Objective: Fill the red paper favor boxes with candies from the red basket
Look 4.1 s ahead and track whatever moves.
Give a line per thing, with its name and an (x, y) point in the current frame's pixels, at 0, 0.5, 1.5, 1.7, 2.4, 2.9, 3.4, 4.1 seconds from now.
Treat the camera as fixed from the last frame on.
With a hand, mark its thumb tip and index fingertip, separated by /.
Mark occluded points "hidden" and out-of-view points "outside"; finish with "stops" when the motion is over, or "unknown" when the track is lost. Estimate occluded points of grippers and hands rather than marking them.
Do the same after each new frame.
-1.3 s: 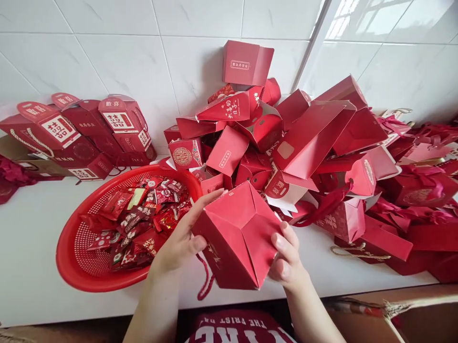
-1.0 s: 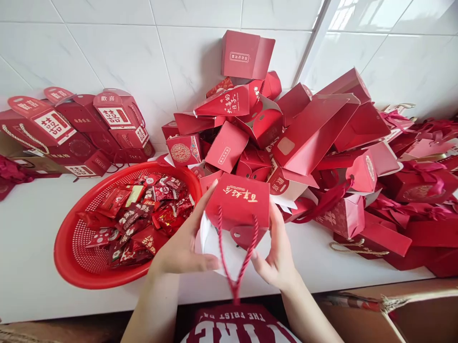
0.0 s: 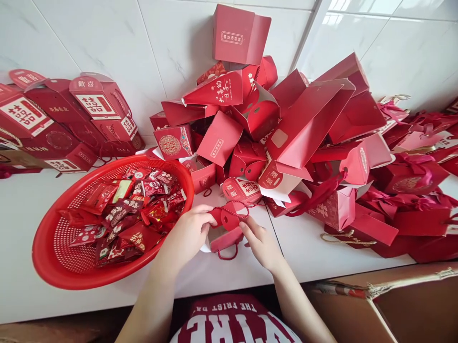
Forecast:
red favor box with cord handles: (226, 227) (230, 234) (240, 251) (230, 233) (224, 227) (227, 227) (228, 228) (223, 226)
left hand: (208, 222)/(218, 230) (221, 234)/(221, 223) (230, 229)/(221, 249) (212, 227)/(207, 246) (204, 223)/(208, 218) (205, 224)/(202, 211) (123, 233)/(134, 219) (146, 221)/(137, 221)
right hand: (242, 223)/(236, 222) (242, 259)/(228, 248) (268, 238)/(256, 231) (253, 225)/(245, 211) (242, 230)/(241, 217) (248, 220)/(245, 212) (249, 220)/(254, 206) (244, 222)/(246, 211)

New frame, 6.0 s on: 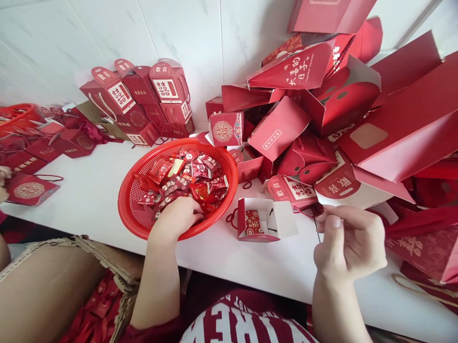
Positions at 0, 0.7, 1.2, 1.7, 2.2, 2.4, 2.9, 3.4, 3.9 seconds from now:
red and white wrapped candy: hidden (219, 194) (253, 195) (256, 220) stops
left hand: (203, 215)/(205, 220) (216, 191)/(211, 194) (257, 195)/(260, 193) (213, 154)/(214, 157) (213, 180)/(219, 170) (207, 171)/(216, 158) (213, 185)/(224, 186) (216, 172)/(206, 171) (216, 187)/(207, 190)

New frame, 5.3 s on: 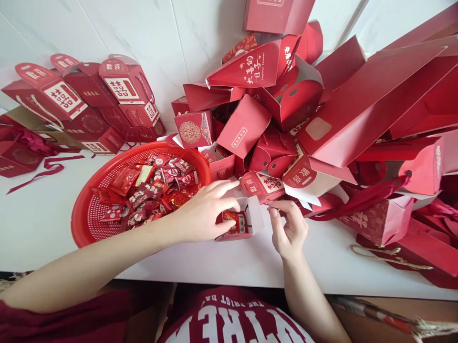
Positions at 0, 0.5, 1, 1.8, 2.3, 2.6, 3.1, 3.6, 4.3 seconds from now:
red favor box with cord handles: (238, 219) (234, 231) (240, 228) (242, 226) (240, 224) (239, 224) (238, 223) (237, 224) (233, 227)
left hand: (232, 221)/(239, 212) (212, 226)/(241, 205) (219, 224)/(248, 195) (225, 209)/(222, 213) (225, 205)/(227, 210) (225, 205)/(227, 210) (226, 208)/(230, 205) (225, 210)/(239, 196) (227, 216)/(241, 197)
right hand: (273, 212)/(267, 206) (243, 252)/(237, 239) (269, 236)/(254, 234) (270, 238)/(256, 234) (270, 238)/(254, 232) (269, 237)/(254, 231) (262, 236)/(258, 222) (250, 246)/(258, 217) (253, 239)/(253, 237)

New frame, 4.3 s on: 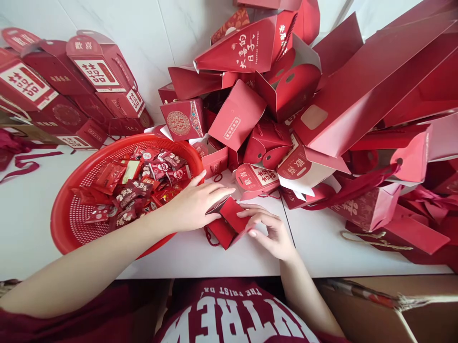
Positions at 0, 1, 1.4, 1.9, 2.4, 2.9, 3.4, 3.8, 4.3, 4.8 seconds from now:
red favor box with cord handles: (228, 221) (231, 225) (234, 228) (53, 65) (81, 140) (93, 141) (97, 132) (95, 131) (89, 130) (75, 128)
left hand: (221, 211)/(234, 191) (229, 248)/(250, 214) (218, 233)/(258, 236) (90, 104)/outside (91, 137)/(89, 130) (99, 146)/(98, 140) (105, 134)/(102, 131) (106, 140)/(98, 132) (120, 100)/(121, 92) (194, 108)/(194, 98)
right hand: (248, 233)/(248, 231) (246, 218)/(246, 207) (272, 213)/(263, 209) (275, 212)/(270, 209) (266, 210)/(263, 208) (265, 209)/(262, 208) (264, 207)/(261, 207) (262, 208)/(260, 207) (260, 210)/(257, 208) (277, 209)/(273, 205)

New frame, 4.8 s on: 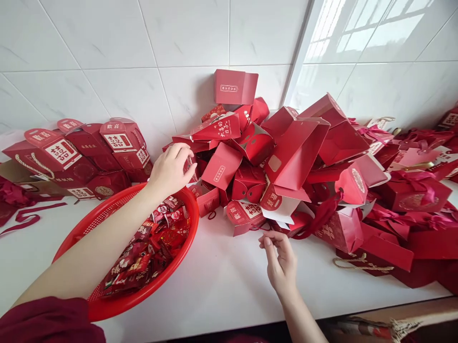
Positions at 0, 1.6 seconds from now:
red favor box with holed flaps: (256, 144) (247, 177)
left hand: (194, 165)/(194, 158) (194, 223)/(199, 224)
right hand: (267, 241)/(263, 237) (267, 211)/(265, 201)

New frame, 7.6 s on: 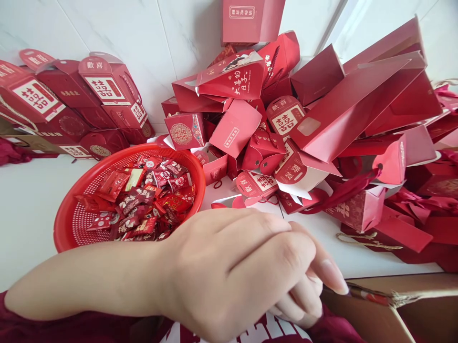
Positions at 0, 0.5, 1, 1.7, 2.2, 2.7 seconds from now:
red favor box with holed flaps: (230, 202) (230, 202) (230, 202) (230, 202) (233, 223) (235, 222)
dark red candy packet with white edges: hidden hidden hidden hidden (220, 219) (215, 229)

